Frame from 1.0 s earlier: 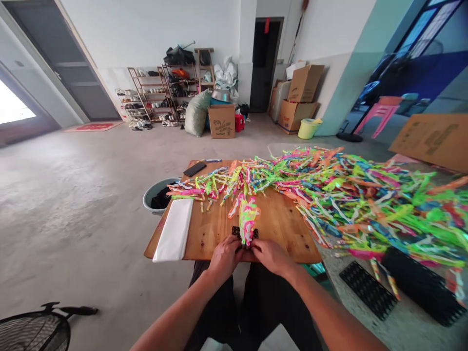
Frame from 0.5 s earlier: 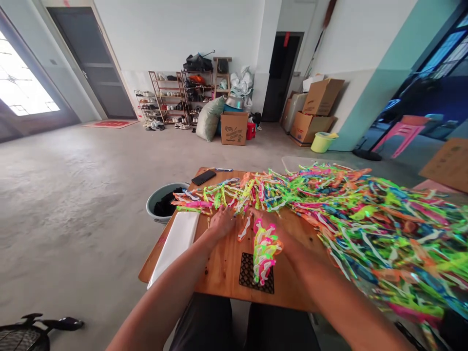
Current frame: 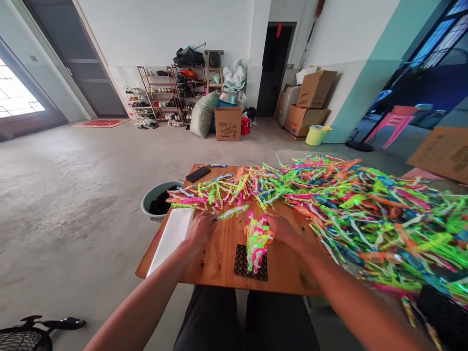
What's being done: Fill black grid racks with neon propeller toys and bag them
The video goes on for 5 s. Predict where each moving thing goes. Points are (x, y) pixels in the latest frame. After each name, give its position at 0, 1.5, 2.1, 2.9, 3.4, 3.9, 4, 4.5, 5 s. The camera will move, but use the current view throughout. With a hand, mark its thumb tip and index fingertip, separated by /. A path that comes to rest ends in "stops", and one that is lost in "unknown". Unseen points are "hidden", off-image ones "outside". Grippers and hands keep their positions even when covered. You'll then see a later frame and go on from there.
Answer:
green propeller toy: (231, 213) (238, 218) (244, 220) (244, 225) (243, 224) hidden hidden hidden hidden
orange propeller toy: hidden (278, 219) (279, 220) (274, 223) (260, 227) hidden hidden hidden hidden
pink propeller toy: hidden hidden hidden (239, 203) (239, 203) (239, 203) (240, 200) (230, 217) (222, 228)
yellow propeller toy: hidden hidden hidden hidden (274, 215) (274, 215) (270, 212) (298, 226) (302, 244)
left hand: (215, 222)/(217, 223) (240, 243)/(242, 237) (246, 245)/(244, 244) (246, 249)/(245, 251) (245, 250)/(244, 254) (237, 215)/(235, 216) (242, 211)/(238, 212) (230, 227)/(226, 236) (220, 247)/(215, 250)

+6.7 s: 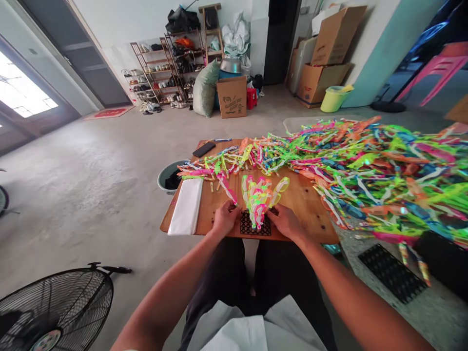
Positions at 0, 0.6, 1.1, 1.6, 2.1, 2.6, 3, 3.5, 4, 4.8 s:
pink propeller toy: (227, 190) (234, 191) (244, 192) (241, 190) (241, 190) (241, 190) (241, 190) hidden hidden hidden
yellow propeller toy: hidden hidden hidden hidden hidden hidden (226, 176) (225, 199) (229, 201) (236, 199)
blue propeller toy: hidden hidden hidden hidden (265, 162) (279, 175) (293, 189) (294, 207) (279, 203) (274, 201)
left hand: (241, 208)/(239, 208) (244, 209)/(242, 209) (247, 212)/(247, 212) (222, 186)/(224, 185) (240, 172)/(237, 166) (238, 174)/(239, 174) (227, 198)/(227, 201) (234, 221)/(230, 220) (224, 221)/(225, 217) (232, 221)/(234, 220)
right hand: (265, 210)/(269, 216) (266, 211)/(269, 216) (266, 214)/(266, 217) (279, 190)/(275, 192) (266, 165)/(267, 161) unknown

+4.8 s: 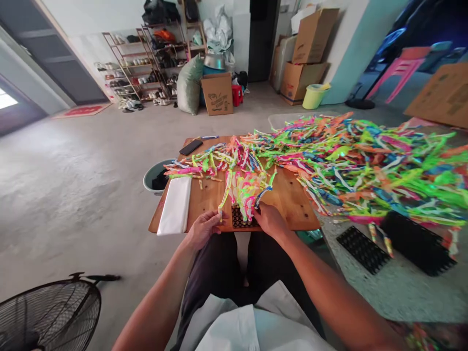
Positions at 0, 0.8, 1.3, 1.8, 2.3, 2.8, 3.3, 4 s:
yellow propeller toy: (225, 195) (233, 193) (233, 190) (227, 189) (237, 191) hidden hidden hidden
blue propeller toy: (262, 195) (264, 196) (263, 197) (265, 198) (261, 196) (262, 192) (250, 187) (250, 187)
left hand: (222, 216)/(224, 215) (239, 212)/(238, 210) (238, 212)/(239, 210) (237, 208)/(237, 208) stops

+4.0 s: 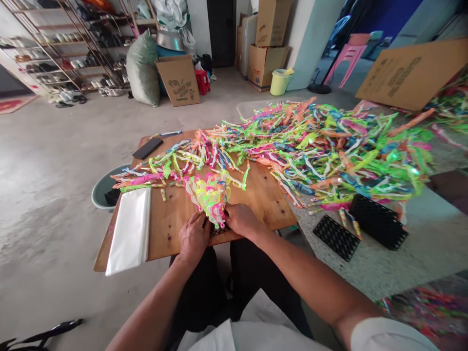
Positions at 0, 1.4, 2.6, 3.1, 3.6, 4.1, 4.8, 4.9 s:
yellow propeller toy: hidden hidden (180, 208) (186, 204) (183, 207) (187, 202) (196, 202) (196, 205)
green propeller toy: (246, 175) hidden (263, 205) (245, 196) (242, 191) (236, 193) (231, 191) (232, 193)
left hand: (208, 219)/(209, 222) (198, 198)/(200, 195) (186, 239)/(191, 237) (201, 228)/(202, 232) (201, 227)/(199, 235) (203, 225)/(201, 229) (205, 227)/(199, 235) (204, 227)/(198, 236)
right hand: (220, 215)/(224, 213) (227, 180)/(227, 183) (235, 217)/(238, 215) (231, 220)/(227, 219) (230, 217)/(230, 219) (229, 218)/(232, 219) (226, 221)/(231, 221) (225, 219)/(231, 219)

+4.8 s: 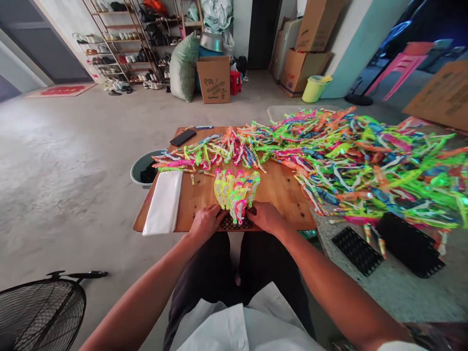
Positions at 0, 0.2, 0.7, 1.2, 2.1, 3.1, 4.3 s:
yellow propeller toy: (219, 190) (219, 193) (218, 195) (218, 204) hidden hidden hidden
green propeller toy: (253, 186) (253, 188) (250, 191) (251, 198) hidden hidden hidden
blue propeller toy: hidden hidden hidden hidden (176, 156) (171, 244) (210, 199)
yellow propeller toy: hidden hidden hidden hidden (285, 158) (198, 230) (260, 202)
left hand: (226, 212)/(219, 219) (226, 213)/(219, 219) (223, 214)/(219, 219) (245, 162)/(249, 158) (161, 161)/(161, 159) (208, 257)/(212, 251) (221, 212)/(219, 213)
right hand: (245, 211)/(250, 213) (245, 209)/(250, 211) (247, 211)/(248, 214) (261, 169)/(260, 171) (282, 182)/(281, 185) (208, 273)/(211, 271) (245, 218)/(248, 221)

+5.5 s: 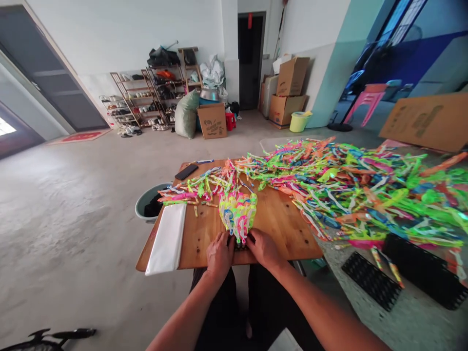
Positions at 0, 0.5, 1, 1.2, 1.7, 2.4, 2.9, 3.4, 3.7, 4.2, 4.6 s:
pink propeller toy: hidden hidden hidden hidden (204, 223) (212, 228) (208, 230) (211, 214) (222, 218) (215, 215) (223, 219)
blue propeller toy: (246, 187) (249, 188) (281, 211) (286, 229) (285, 221) (280, 227) (268, 229) (267, 231) (258, 232) (266, 229) (262, 231)
left hand: (231, 240)/(232, 240) (225, 195)/(226, 196) (224, 200)/(225, 201) (213, 204)/(215, 206) (204, 235)/(209, 231) (206, 241)/(206, 239) (208, 257)/(203, 254) (224, 240)/(219, 242) (229, 239)/(225, 239) (227, 237)/(227, 237) (230, 239)/(227, 241)
right hand: (247, 239)/(245, 240) (257, 196)/(258, 196) (296, 208)/(290, 205) (285, 209)/(286, 213) (292, 234)/(299, 244) (268, 245)/(268, 247) (260, 245)/(260, 247) (254, 238)/(250, 237) stops

